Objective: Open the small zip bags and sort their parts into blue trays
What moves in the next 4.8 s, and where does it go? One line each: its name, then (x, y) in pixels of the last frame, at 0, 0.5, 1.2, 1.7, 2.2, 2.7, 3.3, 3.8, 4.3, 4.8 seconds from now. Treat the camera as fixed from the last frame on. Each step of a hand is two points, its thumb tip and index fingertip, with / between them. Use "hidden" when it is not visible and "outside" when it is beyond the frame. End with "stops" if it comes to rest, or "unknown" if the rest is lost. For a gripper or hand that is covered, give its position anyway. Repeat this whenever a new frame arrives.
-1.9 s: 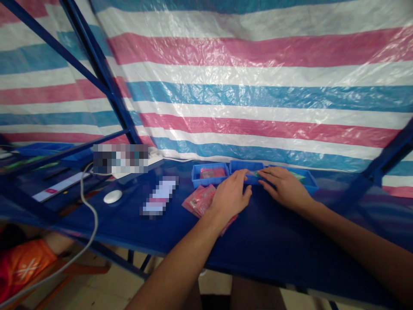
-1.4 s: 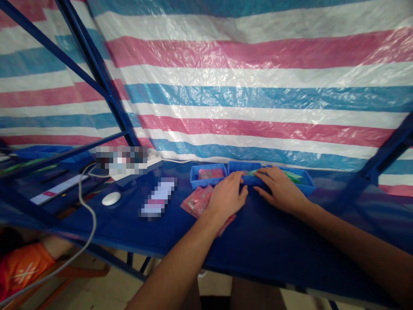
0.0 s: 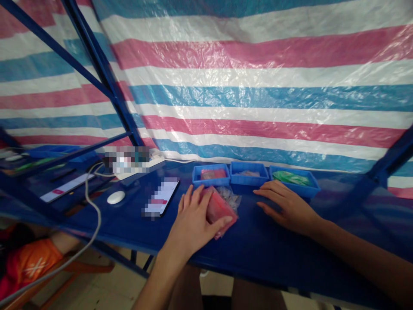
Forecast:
pile of red zip bags: (219, 208) (239, 206) (249, 219) stops
red zip bag of parts: hidden hidden (266, 193) (264, 187) (269, 179) (275, 181) (269, 186) (266, 181) (268, 181) (272, 180)
left hand: (229, 217)/(215, 190) (262, 221)/(238, 195) (262, 193)/(262, 179) (260, 185)/(261, 172) (263, 187)/(259, 168) (266, 192)/(264, 171) (267, 188)/(268, 177) (262, 180)/(258, 167) (278, 199)/(275, 186) (264, 181)/(265, 180)
right hand: (262, 206)/(252, 194) (261, 217)/(250, 201) (271, 188)/(269, 188) (269, 191)/(267, 186) (277, 182)/(278, 173) (278, 182)/(280, 176) (275, 186)/(276, 177) (276, 183)/(277, 183) (274, 187)/(274, 182) (277, 183)/(279, 168)

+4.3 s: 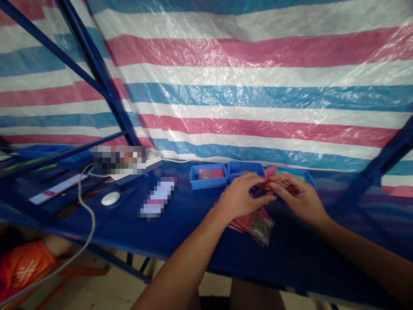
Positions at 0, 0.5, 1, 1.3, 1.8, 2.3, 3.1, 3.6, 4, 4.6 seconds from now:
red zip bag of parts: (266, 181) (270, 180) (271, 181) (266, 182) (266, 183) (261, 178) (261, 177) (262, 193) (242, 172) (216, 171)
left hand: (276, 199)/(273, 186) (263, 181)/(264, 179) (262, 181)/(260, 173) (272, 195)/(269, 187) (263, 184)/(264, 185) (256, 179)/(254, 170) (265, 184)/(257, 165) (264, 188)/(266, 183) (241, 172)/(241, 168) (211, 170)/(213, 168)
right hand: (273, 187)/(272, 181) (275, 183)/(277, 168) (275, 182)/(275, 176) (272, 187)/(268, 185) (273, 185)/(278, 172) (274, 182)/(273, 184) (270, 186)/(266, 180) (268, 189)/(264, 181) (271, 183)/(269, 176) (266, 189)/(263, 182)

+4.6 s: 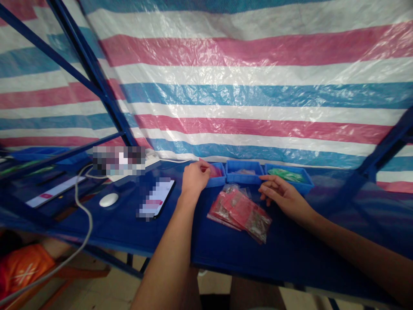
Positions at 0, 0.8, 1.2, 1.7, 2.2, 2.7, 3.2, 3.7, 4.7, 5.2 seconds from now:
red zip bag of parts: (214, 171) (199, 174) (206, 174) (206, 174) (206, 174) (206, 174) (206, 174) (206, 174) hidden hidden
red zip bag of parts: hidden (253, 213) (254, 202) (253, 186) (256, 183) (258, 180) (259, 181) (259, 185) (214, 164) (214, 171)
left hand: (208, 170)/(210, 167) (231, 170)/(232, 170) (254, 192)/(256, 181) (254, 185)/(252, 172) (256, 186)/(255, 171) (255, 185)/(253, 174) (268, 195)/(263, 182) (256, 183)/(260, 181) (209, 162)/(202, 150) (209, 170)/(208, 161)
right hand: (263, 188)/(260, 180) (255, 205)/(253, 196) (260, 194)/(258, 189) (262, 192)/(261, 186) (260, 194)/(257, 187) (265, 188)/(263, 186) (264, 191)/(264, 185) (267, 185)/(272, 168) (276, 175)/(267, 178) (262, 190)/(256, 189)

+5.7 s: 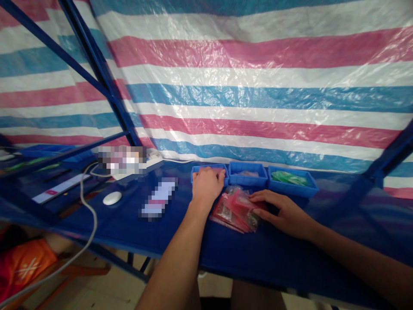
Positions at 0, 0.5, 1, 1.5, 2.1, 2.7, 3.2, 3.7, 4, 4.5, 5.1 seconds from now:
red zip bag of parts: (218, 172) (210, 174) (210, 174) (210, 174) (210, 174) (210, 174) (210, 174) (210, 174) (210, 174) (210, 174) hidden
red zip bag of parts: (246, 205) (255, 209) (264, 210) (268, 201) (267, 187) (265, 192) (263, 192) (267, 185) (265, 182) (260, 178) (215, 172)
left hand: (224, 171)/(219, 176) (257, 188)/(260, 185) (258, 192)/(259, 192) (264, 194)/(263, 181) (262, 187)/(260, 180) (261, 187)/(261, 187) (258, 189)/(259, 184) (265, 195)/(263, 185) (262, 189)/(259, 180) (254, 182)/(249, 168) (205, 174)/(213, 171)
right hand: (257, 212)/(250, 203) (260, 204)/(255, 205) (267, 193)/(263, 188) (275, 191)/(271, 197) (277, 185)/(278, 174) (270, 191)/(272, 175) (273, 187)/(274, 176) (275, 185)/(276, 178) (275, 185)/(277, 178) (274, 184)/(275, 179) (273, 184)/(271, 181)

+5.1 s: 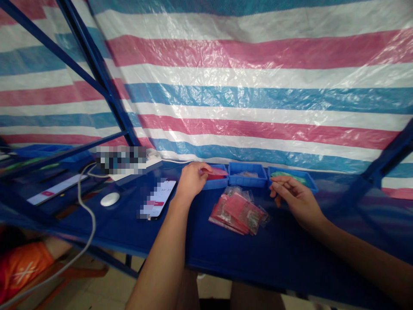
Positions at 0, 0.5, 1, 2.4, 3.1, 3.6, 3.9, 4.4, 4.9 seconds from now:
red zip bag of parts: (242, 210) (242, 210) (243, 208) (249, 186) (260, 191) (261, 187) (267, 188) (265, 191) (266, 188)
left hand: (205, 175)/(213, 172) (194, 177)/(208, 171) (220, 170)/(219, 174) (252, 183)/(248, 173) (257, 195)/(257, 185) (261, 196)/(258, 177) (269, 205)/(268, 189) (262, 193)/(265, 191) (264, 197)/(263, 181)
right hand: (274, 185)/(272, 181) (265, 198)/(261, 191) (259, 216)/(247, 209) (270, 194)/(265, 179) (269, 192)/(268, 192) (271, 190)/(272, 190) (274, 187)/(279, 183) (273, 190)/(278, 173) (276, 186)/(275, 185)

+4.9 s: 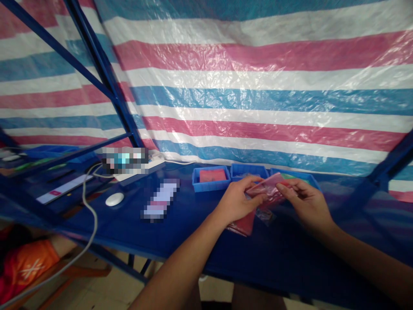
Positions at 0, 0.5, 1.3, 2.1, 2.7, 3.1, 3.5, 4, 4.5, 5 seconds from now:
red zip bag of parts: (270, 189) (271, 189) (262, 187) (242, 172) (214, 171) (218, 174) (214, 172) stops
small clear zip bag: (265, 216) (265, 216) (265, 216) (265, 216) (265, 216) (265, 216) (266, 214) (264, 206) (264, 197) (263, 194)
left hand: (268, 198)/(266, 182) (261, 191)/(263, 185) (263, 187)/(265, 186) (241, 174)/(243, 173) (212, 171)/(213, 169) (212, 172)/(212, 173) (228, 175)/(226, 180) (262, 199)/(265, 194) (262, 197)/(269, 187) (262, 197)/(267, 184)
right hand: (280, 187)/(279, 186) (281, 185)/(282, 186) (269, 197)/(269, 192) (268, 197)/(264, 186) (268, 197)/(265, 189) (262, 222)/(254, 200) (263, 215)/(259, 211) (268, 211)/(262, 210) (267, 201)/(267, 194) (268, 198)/(269, 192)

